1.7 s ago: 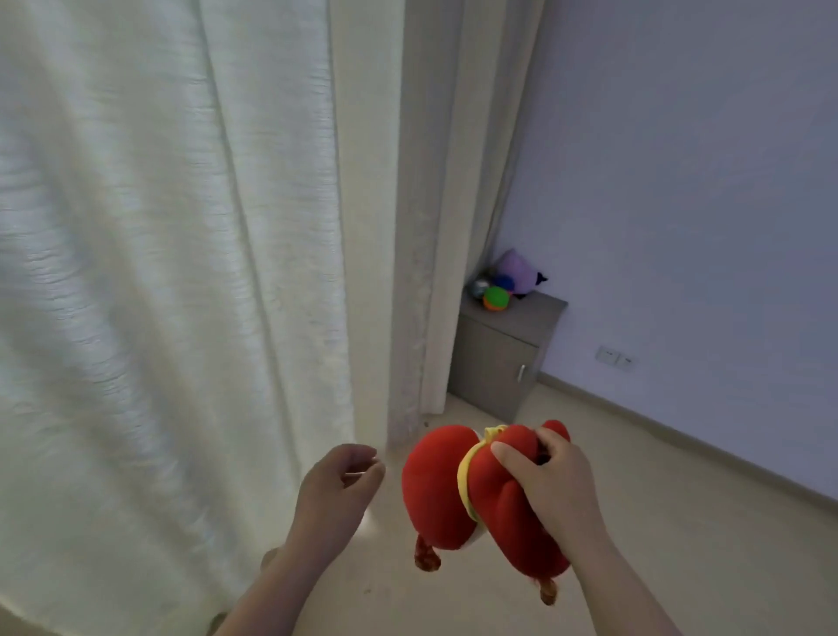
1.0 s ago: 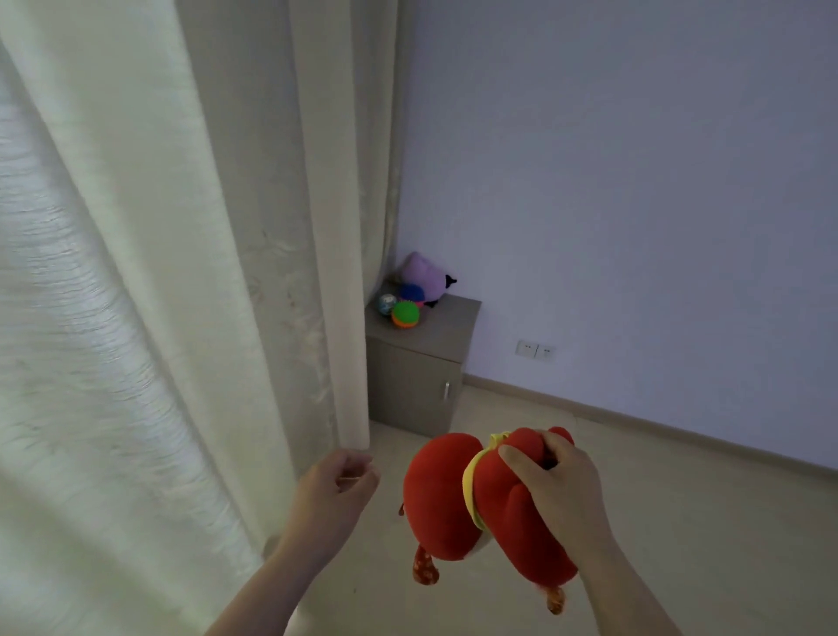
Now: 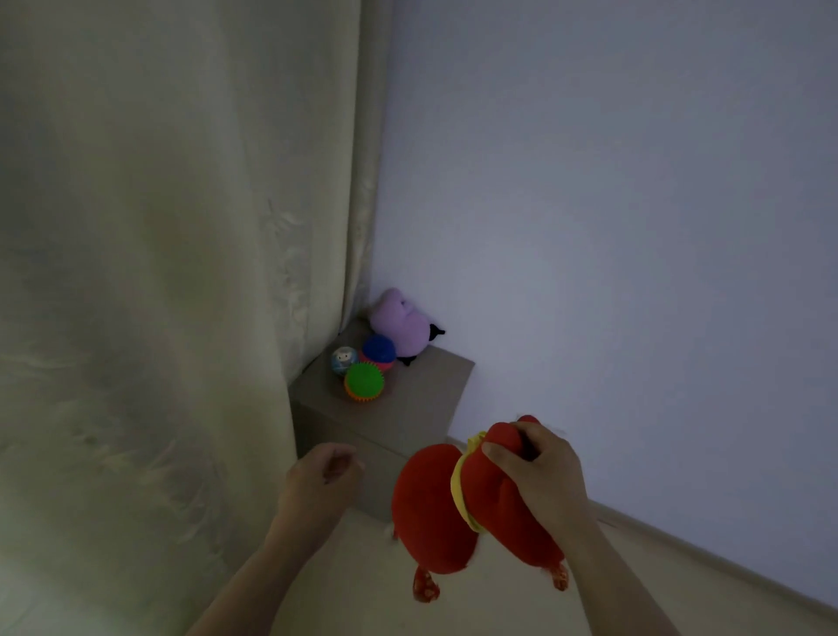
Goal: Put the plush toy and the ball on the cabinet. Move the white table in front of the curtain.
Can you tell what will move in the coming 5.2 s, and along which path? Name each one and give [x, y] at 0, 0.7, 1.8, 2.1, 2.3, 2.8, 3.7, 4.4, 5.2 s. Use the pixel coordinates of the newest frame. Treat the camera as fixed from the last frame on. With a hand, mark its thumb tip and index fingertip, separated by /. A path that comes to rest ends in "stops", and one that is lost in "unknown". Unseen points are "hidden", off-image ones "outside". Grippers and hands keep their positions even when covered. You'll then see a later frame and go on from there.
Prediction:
red plush toy with yellow scarf: [469, 505] [457, 360] [436, 367] [431, 368] [431, 364] [443, 340] hidden hidden hidden
left hand: [358, 464]/[362, 458] [391, 352]/[390, 350] [411, 374]/[403, 378] [408, 369]/[399, 372] [407, 366]/[399, 369] [417, 365]/[410, 370] outside unknown
right hand: [486, 441]/[500, 423] [461, 326]/[463, 320] [433, 343]/[427, 341] [426, 338]/[421, 336] [426, 335]/[422, 332] [423, 325]/[416, 321] outside unknown

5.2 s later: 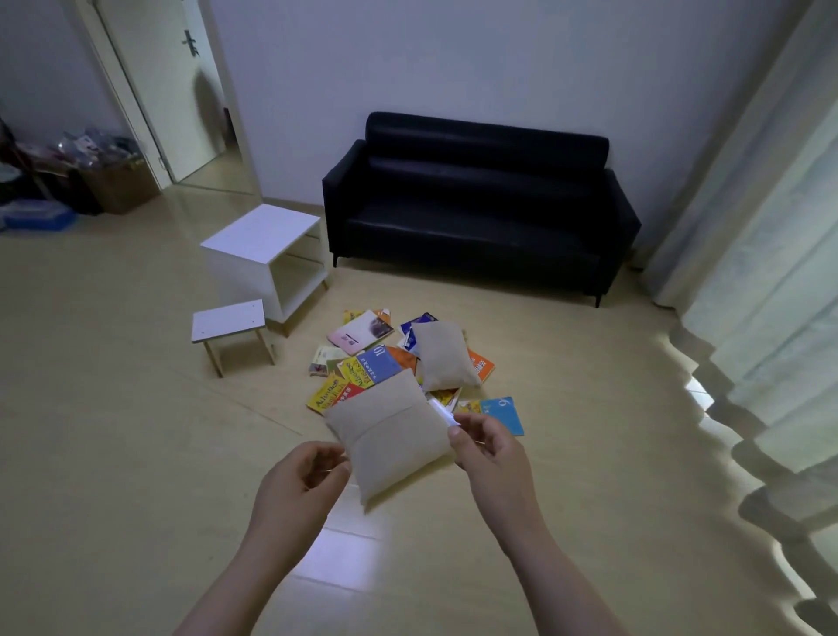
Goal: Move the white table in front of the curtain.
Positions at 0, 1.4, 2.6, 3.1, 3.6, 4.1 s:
left hand: [346, 466]/[348, 455] [236, 209]/[237, 205] [209, 140]/[211, 140] [206, 144]/[209, 143] [181, 140]/[185, 140] [168, 148]/[171, 147]
right hand: [452, 428]/[449, 418] [290, 196]/[291, 195] [259, 145]/[261, 145] [247, 155]/[248, 155] [197, 152]/[200, 155] [185, 159]/[188, 163]

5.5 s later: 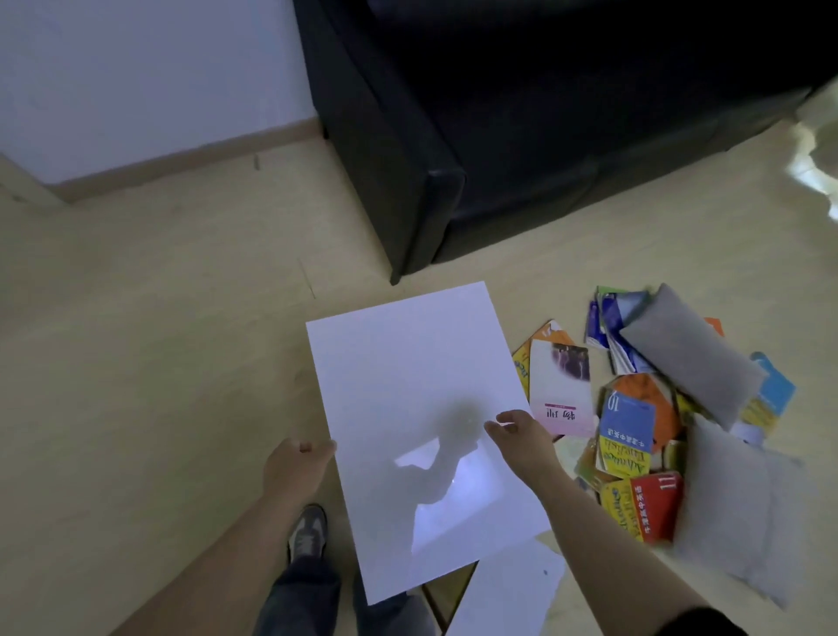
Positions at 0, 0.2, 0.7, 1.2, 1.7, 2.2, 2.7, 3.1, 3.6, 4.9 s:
white side table with shelf: [422, 430] [422, 430] [425, 435] [429, 434] [418, 447] [402, 508] outside outside outside outside
left hand: [329, 442]/[322, 460] [344, 435]/[329, 449] [359, 420]/[343, 446] [370, 413]/[337, 440] [355, 418]/[320, 441] [305, 483]/[223, 510] outside outside outside outside
right hand: [490, 421]/[499, 415] [493, 408]/[505, 402] [486, 393]/[522, 382] [488, 386]/[512, 389] [486, 413]/[526, 415] [509, 503]/[563, 516] outside outside outside unknown

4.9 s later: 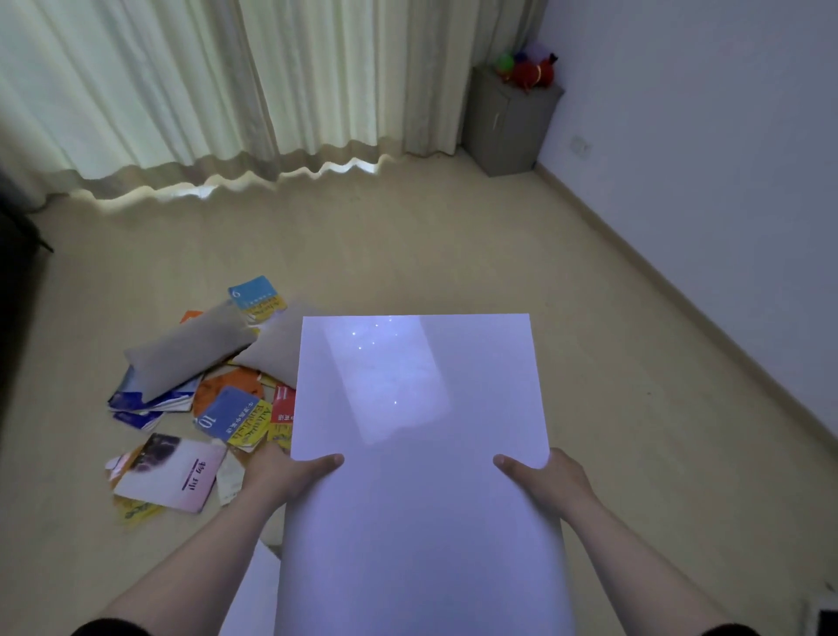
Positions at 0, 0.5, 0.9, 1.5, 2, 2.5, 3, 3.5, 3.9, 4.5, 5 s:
white side table with shelf: [420, 472] [462, 338] [463, 273] [433, 184] [436, 144] [410, 126] [365, 97] [324, 72] [293, 68] [218, 62] [180, 61]
left hand: [343, 454]/[312, 456] [405, 330]/[374, 337] [419, 264]/[387, 281] [395, 183]/[374, 192] [403, 142]/[378, 158] [379, 121]/[360, 136] [336, 97]/[322, 110] [298, 73]/[288, 76] [268, 71]/[257, 75] [191, 68]/[176, 69] [154, 65]/[144, 73]
right hand: [496, 453]/[514, 454] [516, 316]/[528, 328] [509, 251]/[520, 276] [469, 161]/[483, 187] [465, 118]/[477, 147] [433, 113]/[447, 128] [385, 76]/[400, 94] [340, 55]/[355, 71] [306, 51]/[316, 67] [235, 48]/[244, 56] [193, 46]/[206, 56]

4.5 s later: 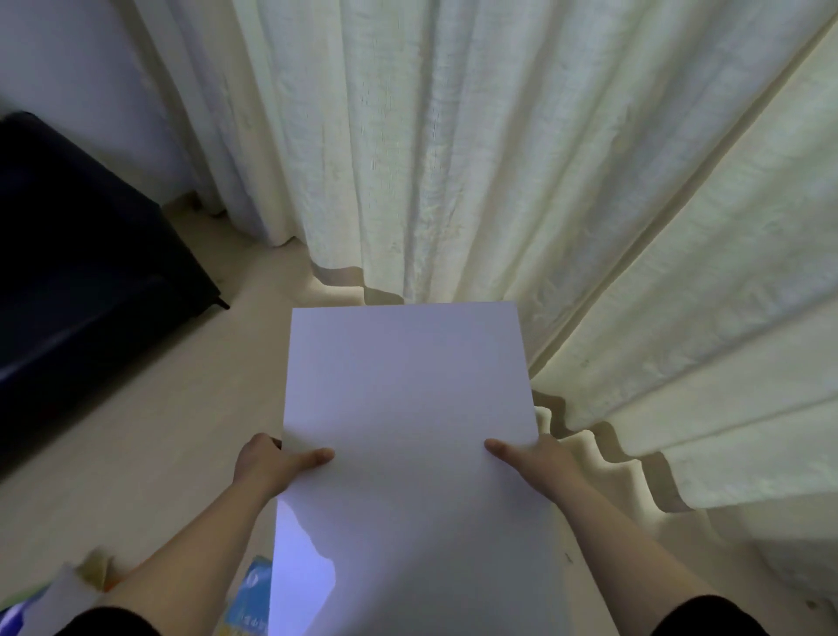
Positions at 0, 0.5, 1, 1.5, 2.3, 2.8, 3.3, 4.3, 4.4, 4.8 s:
white side table with shelf: [411, 462] [382, 356] [341, 323] [329, 322] [320, 325] [318, 323] [316, 322] [289, 329] stops
left hand: [332, 451]/[280, 459] [315, 354]/[275, 370] [285, 327]/[248, 337] [281, 320]/[252, 328] [279, 321]/[252, 336] [282, 326]/[250, 321] [306, 349]/[276, 351] [273, 342]/[240, 341] [282, 338]/[250, 344] [282, 344]/[251, 348]
right hand: [488, 442]/[509, 432] [440, 331]/[463, 337] [390, 299]/[413, 306] [368, 306]/[393, 315] [354, 305]/[372, 310] [353, 305]/[381, 299] [343, 335]/[350, 298] [315, 328]/[328, 315] [311, 320]/[319, 298] [300, 302]/[297, 279]

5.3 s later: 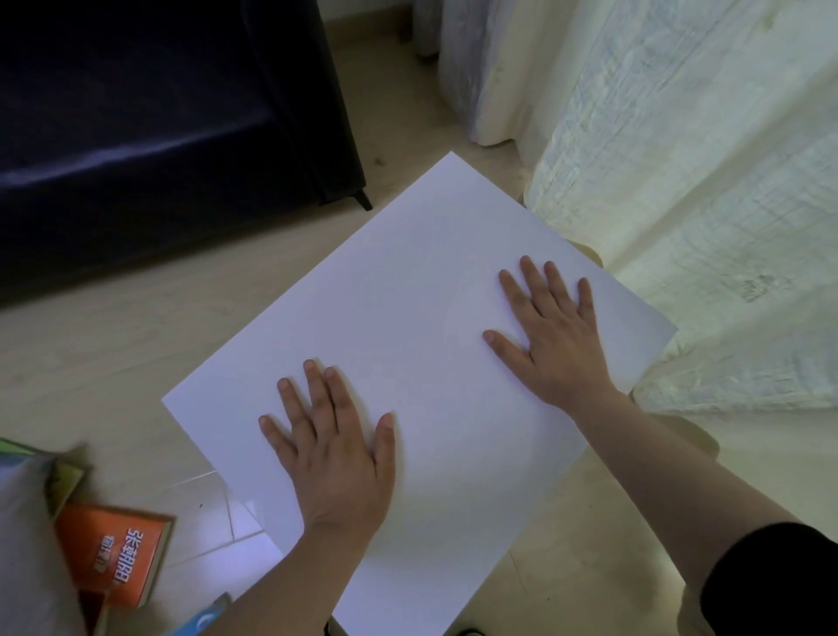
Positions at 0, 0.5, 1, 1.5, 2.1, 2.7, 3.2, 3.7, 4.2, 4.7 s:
white side table with shelf: [420, 383] [463, 404] [509, 427] [496, 409] [507, 370] [498, 275] [511, 201] [536, 161] [543, 151] [540, 151]
left hand: [381, 414]/[328, 373] [413, 423]/[367, 369] [454, 421]/[429, 348] [434, 429]/[392, 372] [436, 372]/[423, 311] [446, 231]/[465, 183] [475, 155]/[495, 122] [501, 119]/[524, 87] [512, 103]/[536, 71] [504, 112]/[519, 72]
right hand: [492, 329]/[509, 272] [538, 359]/[563, 304] [592, 419]/[641, 378] [573, 405]/[614, 344] [569, 374]/[603, 325] [555, 290]/[609, 274] [567, 216]/[620, 210] [590, 176]/[641, 175] [597, 169]/[651, 170] [573, 186]/[631, 188]

